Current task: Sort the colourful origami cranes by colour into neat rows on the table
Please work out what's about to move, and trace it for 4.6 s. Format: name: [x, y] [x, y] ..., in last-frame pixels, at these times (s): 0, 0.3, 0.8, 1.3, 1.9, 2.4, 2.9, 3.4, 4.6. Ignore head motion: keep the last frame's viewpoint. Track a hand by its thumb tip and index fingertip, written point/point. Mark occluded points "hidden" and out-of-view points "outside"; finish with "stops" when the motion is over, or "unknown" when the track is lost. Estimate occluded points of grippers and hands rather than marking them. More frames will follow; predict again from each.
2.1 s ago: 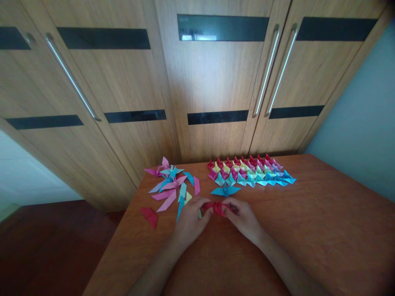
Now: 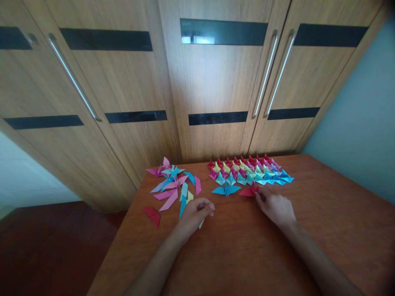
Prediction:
light pink origami crane: [176, 183] [176, 183] [176, 183] [176, 183] [179, 180] [200, 184] [224, 202] [223, 207] [222, 211]
left hand: [215, 206]/[214, 211] [215, 205]/[213, 211] [214, 205]/[213, 211] [205, 199]/[206, 204] [180, 181]/[179, 177] [198, 187]/[201, 186] [221, 214]/[229, 215] [221, 213]/[225, 207] [217, 209]/[217, 215]
right hand: [258, 194]/[259, 195] [253, 192]/[256, 195] [251, 191]/[253, 194] [247, 193]/[250, 198] [227, 205]/[231, 214] [232, 200]/[229, 208] [225, 206]/[224, 208] [227, 204]/[223, 207] [226, 208]/[225, 213]

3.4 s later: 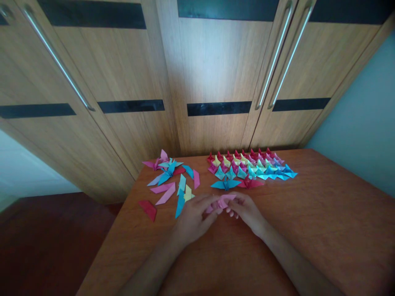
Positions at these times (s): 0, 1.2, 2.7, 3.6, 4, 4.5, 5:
light pink origami crane: [222, 202] [221, 207] [224, 198] [272, 186] [271, 184] [269, 182] [272, 183]
left hand: [219, 209]/[224, 203] [216, 205]/[216, 210] [214, 202]/[214, 208] [214, 202]/[213, 207] [214, 202]/[213, 207] [213, 202]/[213, 207] [199, 192]/[200, 195]
right hand: [226, 199]/[222, 202] [225, 204]/[224, 209] [232, 200]/[232, 204] [278, 188]/[281, 191] [277, 186]/[282, 190] [274, 185]/[278, 187] [257, 184]/[257, 186]

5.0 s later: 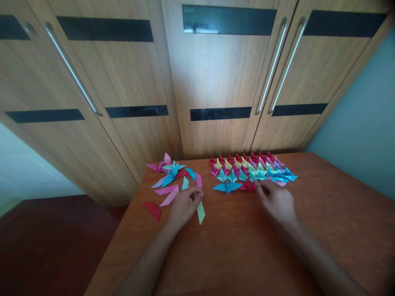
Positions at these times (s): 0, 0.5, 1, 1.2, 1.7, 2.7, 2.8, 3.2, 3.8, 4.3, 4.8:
blue origami crane: [171, 176] [172, 175] [176, 173] [195, 176] [230, 208] [224, 208] [224, 206] [220, 198] [231, 201] [301, 188] [295, 186]
left hand: [202, 194]/[203, 197] [171, 177]/[167, 173] [172, 173]/[173, 172] [187, 180]/[188, 178] [227, 216]/[233, 213] [220, 208]/[220, 214] [217, 205]/[218, 212] [210, 199]/[210, 207] [220, 208]/[221, 213] [219, 207]/[221, 213] [217, 206]/[219, 211]
right hand: [258, 186]/[258, 188] [227, 206]/[231, 214] [227, 205]/[232, 213] [228, 203]/[229, 210] [228, 202]/[228, 205] [231, 202]/[228, 202] [232, 200]/[230, 201] [236, 194]/[235, 197] [240, 203]/[238, 207] [307, 194]/[310, 195] [299, 189]/[302, 192]

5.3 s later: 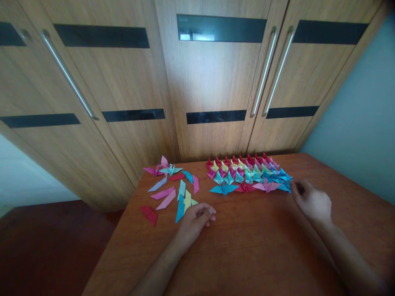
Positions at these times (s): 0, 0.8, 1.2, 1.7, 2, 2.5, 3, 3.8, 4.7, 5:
pale mint origami crane: [171, 170] [171, 170] [172, 171] [220, 202] [219, 213] [227, 211] [216, 198] [229, 207] [284, 195] [283, 193]
left hand: [213, 209]/[215, 213] [166, 173]/[163, 170] [167, 172]/[169, 170] [208, 201]/[206, 199] [216, 215]/[216, 209] [218, 208]/[219, 214] [208, 200]/[207, 208] [219, 211]/[217, 218] [218, 213]/[217, 220] [219, 214]/[217, 222]
right hand: [290, 185]/[292, 186] [225, 208]/[227, 214] [225, 208]/[227, 214] [234, 197]/[224, 201] [224, 207]/[224, 209] [235, 201]/[233, 203] [241, 195]/[239, 198] [233, 209]/[233, 214] [287, 199]/[290, 202] [287, 199]/[290, 202]

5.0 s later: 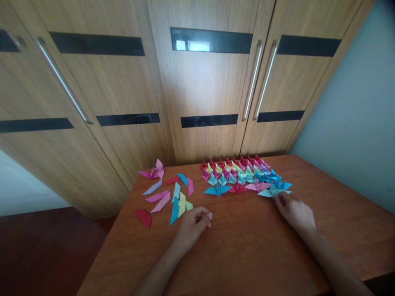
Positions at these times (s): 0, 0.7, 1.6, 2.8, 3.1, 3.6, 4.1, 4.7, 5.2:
magenta origami crane: [151, 173] [151, 174] [155, 179] [210, 210] [209, 212] [212, 204] [209, 202] [212, 203] [231, 195]
left hand: [212, 215]/[210, 222] [160, 176]/[159, 175] [152, 175]/[147, 180] [205, 211]/[207, 215] [208, 213]/[207, 218] [203, 206]/[204, 212] [202, 202]/[200, 210] [206, 207]/[206, 215] [208, 209]/[207, 215]
right hand: [277, 198]/[280, 201] [214, 211]/[216, 217] [213, 214]/[214, 219] [214, 205]/[214, 210] [214, 209]/[212, 212] [224, 198]/[226, 205] [225, 196]/[226, 204] [214, 210]/[215, 212] [236, 200]/[239, 206]

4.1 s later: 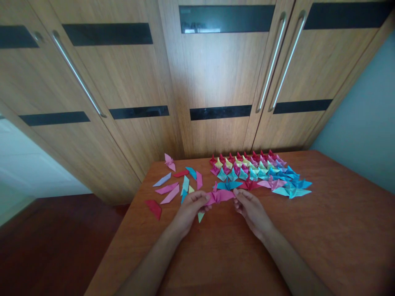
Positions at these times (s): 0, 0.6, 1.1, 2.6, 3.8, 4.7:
magenta origami crane: [219, 197] [222, 197] [243, 190] [264, 191] stops
light pink origami crane: [170, 162] [170, 162] [170, 162] [170, 162] [203, 172] [224, 201]
left hand: [211, 196]/[209, 204] [215, 202]/[215, 210] [217, 204]/[216, 209] [182, 177]/[183, 177] [199, 174]/[203, 173] [218, 204]/[220, 200]
right hand: [235, 191]/[237, 199] [224, 205]/[224, 206] [247, 196]/[251, 203] [228, 200]/[232, 208] [228, 198]/[230, 207] [231, 198]/[231, 196]

